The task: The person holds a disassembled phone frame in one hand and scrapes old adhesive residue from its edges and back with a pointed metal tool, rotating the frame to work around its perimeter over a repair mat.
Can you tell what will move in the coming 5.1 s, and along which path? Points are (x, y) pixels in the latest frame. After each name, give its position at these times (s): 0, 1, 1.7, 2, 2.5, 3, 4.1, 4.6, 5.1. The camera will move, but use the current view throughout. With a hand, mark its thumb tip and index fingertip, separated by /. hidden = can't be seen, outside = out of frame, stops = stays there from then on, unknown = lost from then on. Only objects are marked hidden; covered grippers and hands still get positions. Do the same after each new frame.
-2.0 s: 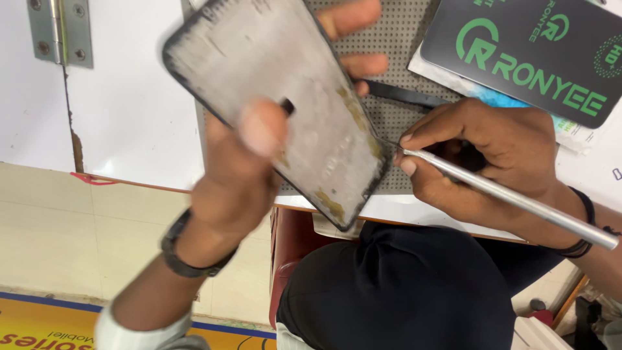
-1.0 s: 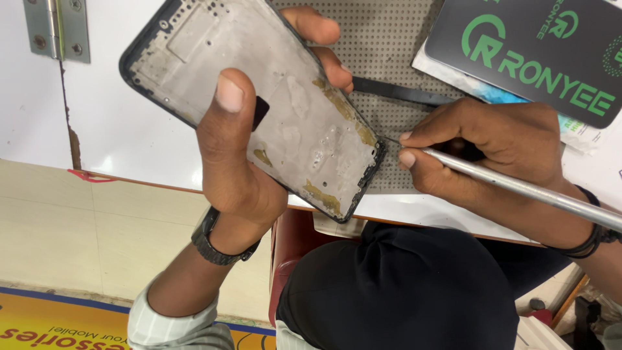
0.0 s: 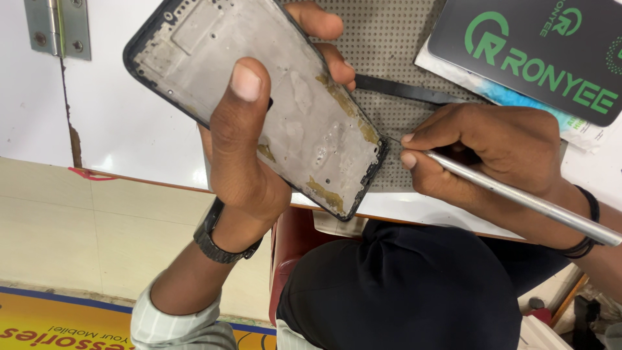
disassembled phone frame: (262, 97) (259, 102) (261, 104) (261, 103) (264, 101) (264, 105) (276, 104) (280, 103) (288, 100)
silver precision knife: (509, 192) (508, 201) (492, 211) (488, 213) (475, 212) (503, 199) (510, 169) (510, 180) (507, 188)
left hand: (245, 85)/(300, 60) (245, 99)/(299, 67) (258, 95)/(304, 61) (262, 90)/(306, 53) (262, 90)/(306, 50) (263, 99)/(308, 55) (274, 98)/(313, 46) (279, 99)/(316, 44) (281, 94)/(315, 43)
right hand: (404, 166)/(422, 149) (404, 164)/(425, 151) (397, 165)/(416, 152) (397, 167)/(418, 152) (392, 164)/(413, 151) (405, 162)/(429, 147) (420, 156)/(433, 139) (418, 158)/(431, 146) (419, 163)/(434, 154)

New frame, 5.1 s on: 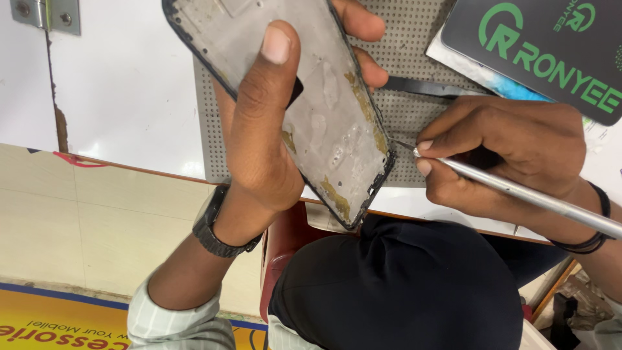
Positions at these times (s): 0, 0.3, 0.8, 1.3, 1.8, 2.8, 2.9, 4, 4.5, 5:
disassembled phone frame: (290, 87) (289, 87) (282, 84) (286, 85) (279, 85) (272, 242) (274, 246) (293, 248) stops
silver precision knife: (510, 188) (514, 187) (518, 184) (519, 180) (516, 193) (502, 213) (498, 214) (498, 222) (471, 215) (468, 214)
left hand: (283, 79)/(320, 28) (288, 76)/(320, 22) (278, 80)/(312, 20) (279, 82)/(312, 18) (268, 84)/(303, 16) (267, 310)/(199, 184) (259, 315)/(189, 196) (264, 336)/(204, 234) (278, 332)/(212, 235) (280, 332)/(209, 234)
right hand: (421, 160)/(437, 151) (418, 161)/(435, 150) (423, 167)/(437, 158) (423, 160)/(441, 153) (427, 174)/(443, 166) (414, 173)/(425, 170) (411, 177)/(425, 172) (405, 188)/(426, 172) (394, 189)/(413, 166) (392, 186)/(412, 167)

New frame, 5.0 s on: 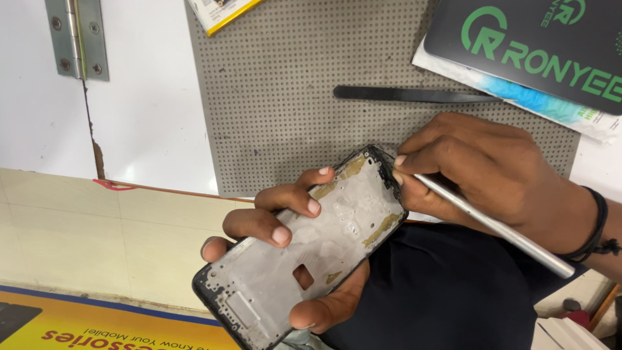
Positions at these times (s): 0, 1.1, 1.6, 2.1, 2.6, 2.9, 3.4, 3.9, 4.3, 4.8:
disassembled phone frame: (304, 250) (303, 250) (295, 243) (285, 233) (285, 234) (278, 226) (277, 224) (274, 221) (267, 206) (267, 213)
silver precision knife: (476, 213) (481, 224) (475, 214) (495, 200) (494, 199) (476, 203) (501, 201) (498, 196) (478, 199) (494, 200)
left hand: (296, 334)/(227, 245) (295, 329)/(226, 246) (270, 319)/(213, 228) (253, 288)/(190, 188) (260, 288)/(192, 188) (244, 272)/(195, 172) (247, 269)/(198, 167) (241, 258)/(199, 162) (225, 216)/(194, 138) (231, 240)/(195, 150)
right hand: (399, 189)/(417, 169) (399, 190)/(419, 175) (399, 185)/(414, 173) (404, 164)/(423, 154) (402, 175)/(413, 161) (411, 179)/(402, 163) (405, 169)/(419, 154) stops

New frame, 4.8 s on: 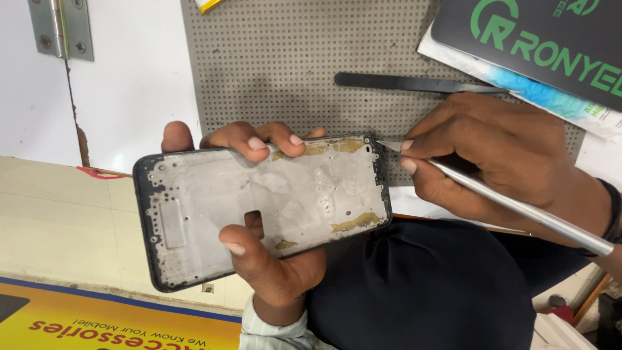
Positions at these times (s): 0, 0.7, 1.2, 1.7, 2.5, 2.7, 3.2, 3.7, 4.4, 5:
disassembled phone frame: (262, 205) (261, 189) (258, 194) (242, 147) (243, 148) (246, 150) (243, 153) (248, 209) (277, 226) (262, 186)
silver precision knife: (496, 196) (499, 200) (511, 186) (480, 216) (506, 198) (507, 194) (490, 200) (469, 208) (459, 220) (524, 205)
left hand: (224, 233)/(186, 138) (209, 200)/(195, 122) (208, 214)/(195, 122) (203, 147)/(215, 79) (212, 159)/(219, 78) (212, 157)/(234, 80) (213, 178)/(233, 83) (222, 271)/(217, 129) (267, 300)/(219, 171) (233, 214)/(214, 103)
right hand: (405, 162)/(422, 150) (404, 155)/(417, 144) (406, 164)/(421, 148) (403, 170)/(410, 158) (416, 166)/(431, 149) (417, 162)/(429, 142) (416, 168)/(411, 146) (392, 171)/(399, 144) (408, 142)/(421, 138) (429, 170)/(433, 133)

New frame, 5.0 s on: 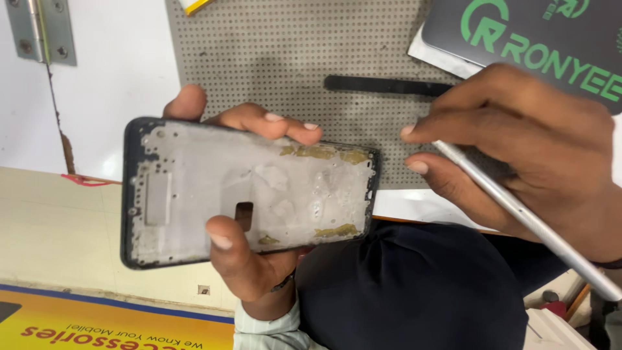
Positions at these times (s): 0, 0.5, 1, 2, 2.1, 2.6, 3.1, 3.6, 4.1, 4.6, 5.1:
disassembled phone frame: (251, 193) (245, 185) (241, 177) (244, 179) (242, 178) (242, 180) (241, 178) (247, 187) (252, 191) (251, 190) (248, 183)
silver precision knife: (515, 208) (499, 211) (474, 201) (494, 211) (494, 218) (494, 216) (497, 206) (504, 198) (505, 205) (504, 206) (506, 195)
left hand: (218, 226)/(201, 108) (215, 213)/(205, 92) (219, 205)/(211, 93) (223, 207)/(209, 93) (220, 206)/(211, 95) (226, 210)/(207, 90) (226, 202)/(211, 93) (250, 229)/(205, 71) (269, 242)/(213, 75) (273, 249)/(219, 73) (254, 225)/(212, 64)
right hand: (421, 173)/(425, 136) (406, 190)/(417, 159) (391, 185)/(392, 155) (399, 183)/(416, 165) (404, 179)/(423, 167) (405, 186)/(419, 165) (405, 184)/(421, 163) (414, 176)/(429, 166) (414, 180)/(430, 169) (424, 181)/(440, 171) (403, 177)/(414, 161)

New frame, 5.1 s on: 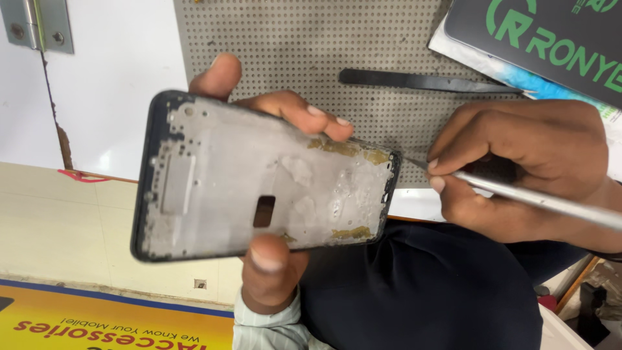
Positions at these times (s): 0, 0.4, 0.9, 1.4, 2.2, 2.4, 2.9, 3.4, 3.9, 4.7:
disassembled phone frame: (266, 183) (263, 167) (262, 173) (258, 174) (262, 166) (270, 194) (272, 204) (273, 213) (314, 246) (327, 256)
silver precision knife: (525, 195) (516, 209) (516, 217) (518, 205) (515, 215) (519, 212) (508, 222) (524, 204) (506, 217) (498, 226)
left hand: (281, 231)/(224, 54) (266, 222)/(227, 64) (260, 249)/(227, 70) (307, 184)/(218, 2) (280, 202)/(216, 66) (301, 273)/(210, 69) (310, 278)/(196, 77) (320, 328)/(197, 110) (246, 269)/(247, 230) (292, 238)/(301, 245)
right hand: (416, 175)/(428, 159) (424, 190)/(443, 170) (419, 189)/(440, 173) (433, 188)/(449, 164) (424, 183)/(444, 164) (428, 184)/(448, 166) (415, 195)/(439, 170) (437, 187)/(449, 160) (418, 197)/(434, 170) (414, 203)/(441, 182)

